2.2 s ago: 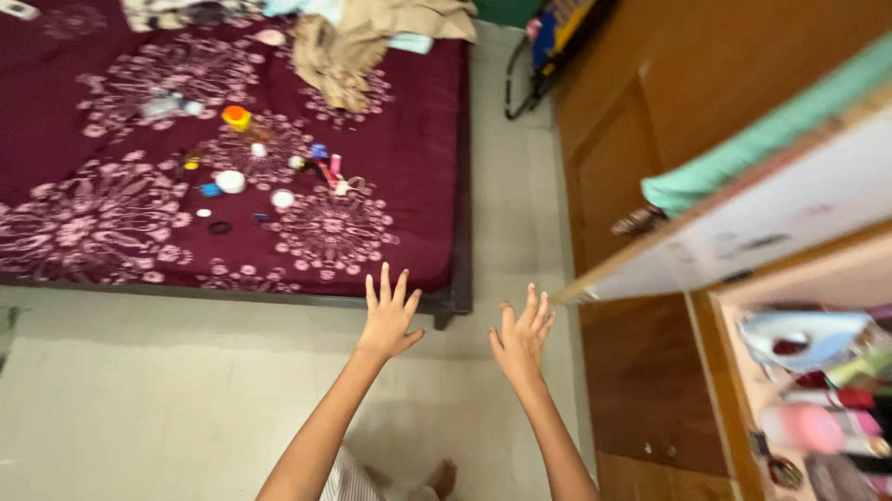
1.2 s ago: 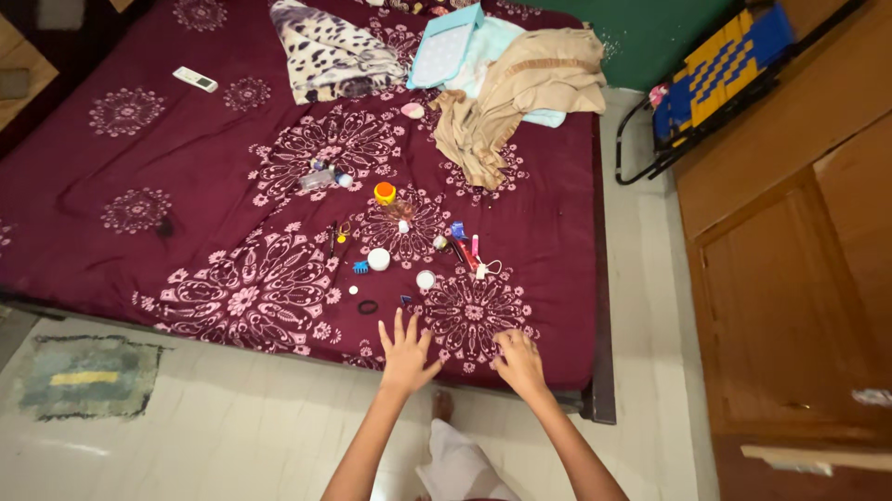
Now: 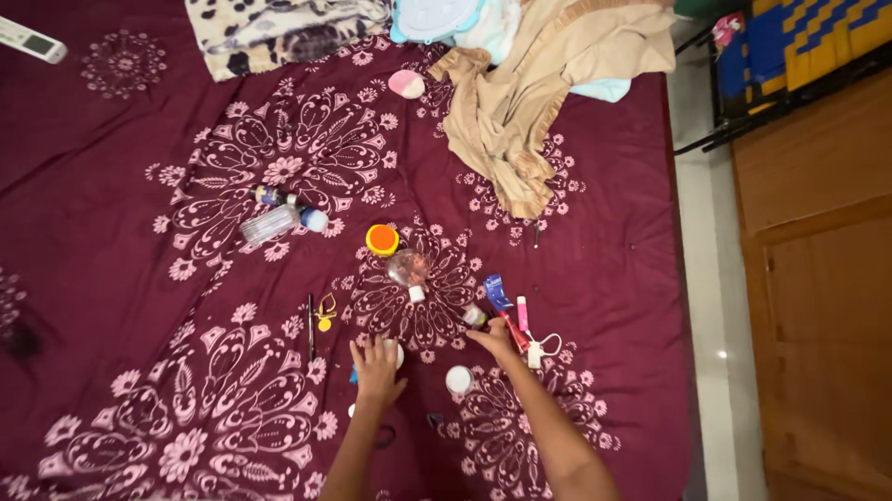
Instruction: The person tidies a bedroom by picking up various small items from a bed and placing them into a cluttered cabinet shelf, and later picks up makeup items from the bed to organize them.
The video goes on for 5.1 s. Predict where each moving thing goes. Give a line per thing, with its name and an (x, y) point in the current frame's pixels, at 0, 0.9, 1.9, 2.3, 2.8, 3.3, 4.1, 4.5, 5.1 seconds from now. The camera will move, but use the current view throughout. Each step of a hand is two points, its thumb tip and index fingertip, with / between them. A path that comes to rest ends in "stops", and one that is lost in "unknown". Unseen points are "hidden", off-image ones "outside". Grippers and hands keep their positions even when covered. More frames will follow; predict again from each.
white round jar: (393, 354) (404, 363) (520, 386) (576, 414) outside outside outside outside outside
small jar with olive-gold lid: (474, 316) (444, 353) (536, 460) (583, 500) outside outside outside outside outside
left hand: (405, 382)/(392, 337) (415, 376)/(392, 349) (505, 374)/(529, 386) (572, 401)/(586, 411) outside outside outside outside outside
right hand: (462, 329)/(489, 313) (432, 363)/(451, 346) (513, 478)/(528, 430) (584, 483)/(577, 462) outside outside outside outside outside

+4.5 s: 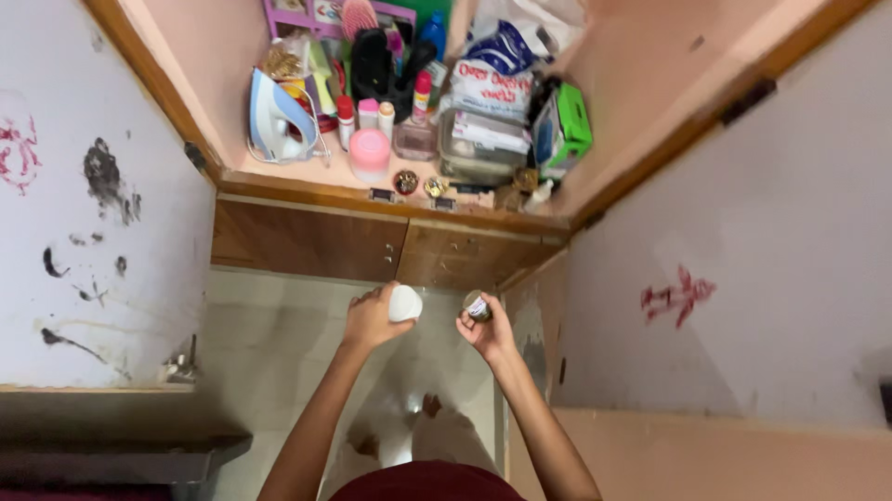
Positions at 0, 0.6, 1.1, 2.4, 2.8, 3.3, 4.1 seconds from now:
white round jar: (403, 303) (357, 203) (344, 161) (335, 156) stops
small jar with olive-gold lid: (477, 306) (464, 221) (442, 176) (418, 104) (416, 111) (408, 109) (408, 109)
gold ornate trinket: (435, 186) (435, 186) (435, 186) (435, 186) (435, 186) (435, 186) (422, 153)
left hand: (411, 325)/(393, 285) (367, 220)/(346, 187) (351, 168)/(327, 138) (360, 167)/(329, 153) (359, 166)/(327, 150) stops
right hand: (484, 294)/(475, 301) (469, 206)/(465, 213) (449, 166)/(442, 173) (410, 107)/(425, 96) (409, 114)/(422, 109) (394, 121)/(408, 104) (400, 139)/(412, 137)

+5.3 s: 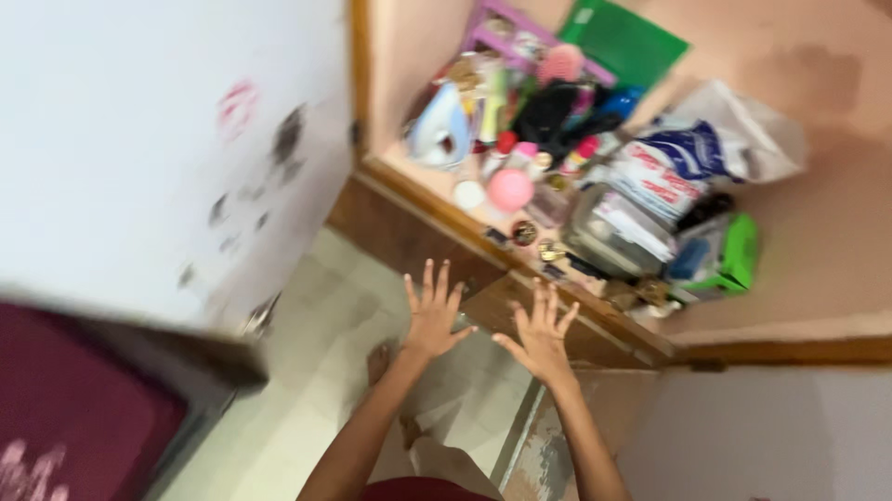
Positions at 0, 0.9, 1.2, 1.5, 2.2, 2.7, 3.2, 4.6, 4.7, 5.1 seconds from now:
left hand: (475, 331)/(459, 281) outside outside outside outside outside outside outside outside outside
right hand: (495, 336)/(515, 302) outside outside outside outside outside outside outside outside outside

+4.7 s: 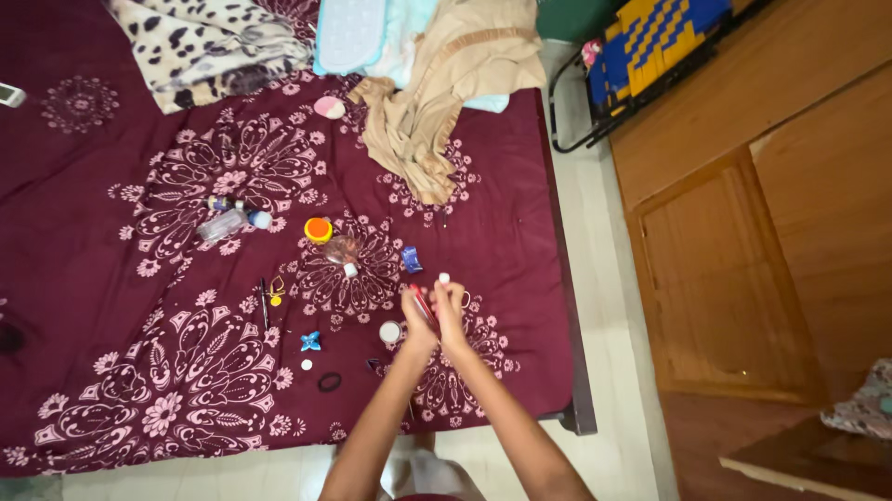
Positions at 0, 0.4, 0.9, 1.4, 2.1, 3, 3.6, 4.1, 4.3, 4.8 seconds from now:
pink lip balm with white cap: (443, 284) (462, 301) (497, 339) (578, 444) outside outside outside outside outside outside
red and white cosmetic tube: (422, 306) (418, 304) (457, 325) (549, 411) outside outside outside outside outside outside
left hand: (411, 289)/(425, 294) (414, 284)/(421, 289) (466, 315)/(471, 313) (568, 428)/(570, 425) outside outside outside outside outside outside
right hand: (439, 284)/(440, 289) (471, 276)/(462, 308) (512, 328)/(497, 330) (601, 453)/(598, 447) outside outside outside outside outside outside

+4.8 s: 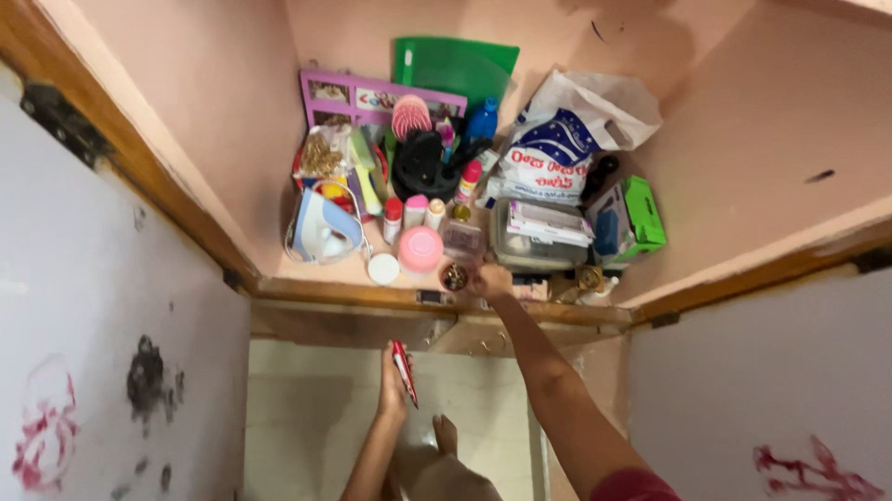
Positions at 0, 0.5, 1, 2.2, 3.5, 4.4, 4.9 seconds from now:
red and white cosmetic tube: (404, 373) (402, 379) (424, 362) (434, 352) (454, 247) (470, 257) (471, 257)
left hand: (387, 347)/(406, 349) (388, 349)/(402, 354) (415, 328)/(427, 335) (421, 322)/(435, 330) (433, 310)/(437, 313) (407, 325)/(414, 326) (408, 326)/(415, 327)
right hand: (467, 275)/(474, 272) (471, 262)/(473, 251) (474, 283)/(483, 268) (461, 253)/(470, 257) (450, 245)/(447, 249) (453, 250)/(460, 266) (457, 277)/(461, 257)

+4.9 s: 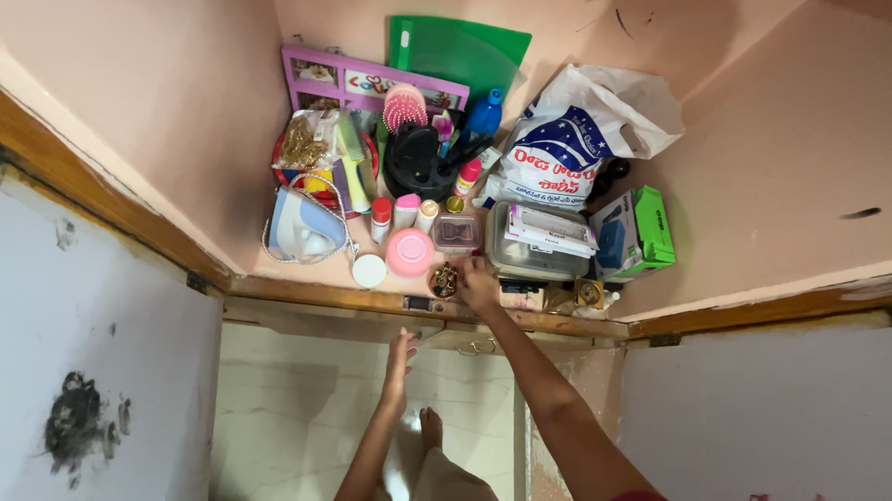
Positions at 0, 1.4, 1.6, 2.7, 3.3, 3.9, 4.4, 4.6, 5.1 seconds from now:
left hand: (401, 336)/(410, 334) (481, 337)/(464, 302) (483, 340)/(464, 293) (485, 354)/(465, 300) (479, 348)/(457, 295) (459, 297)/(419, 276) (453, 288)/(424, 269) (458, 293)/(427, 269) (444, 309)/(414, 287)
right hand: (458, 282)/(464, 261) (477, 299)/(510, 279) (470, 300)/(502, 282) (467, 299)/(499, 274) (464, 298)/(497, 272) (479, 289)/(501, 279) (491, 291)/(507, 283) (494, 292)/(506, 283) (489, 293)/(494, 281)

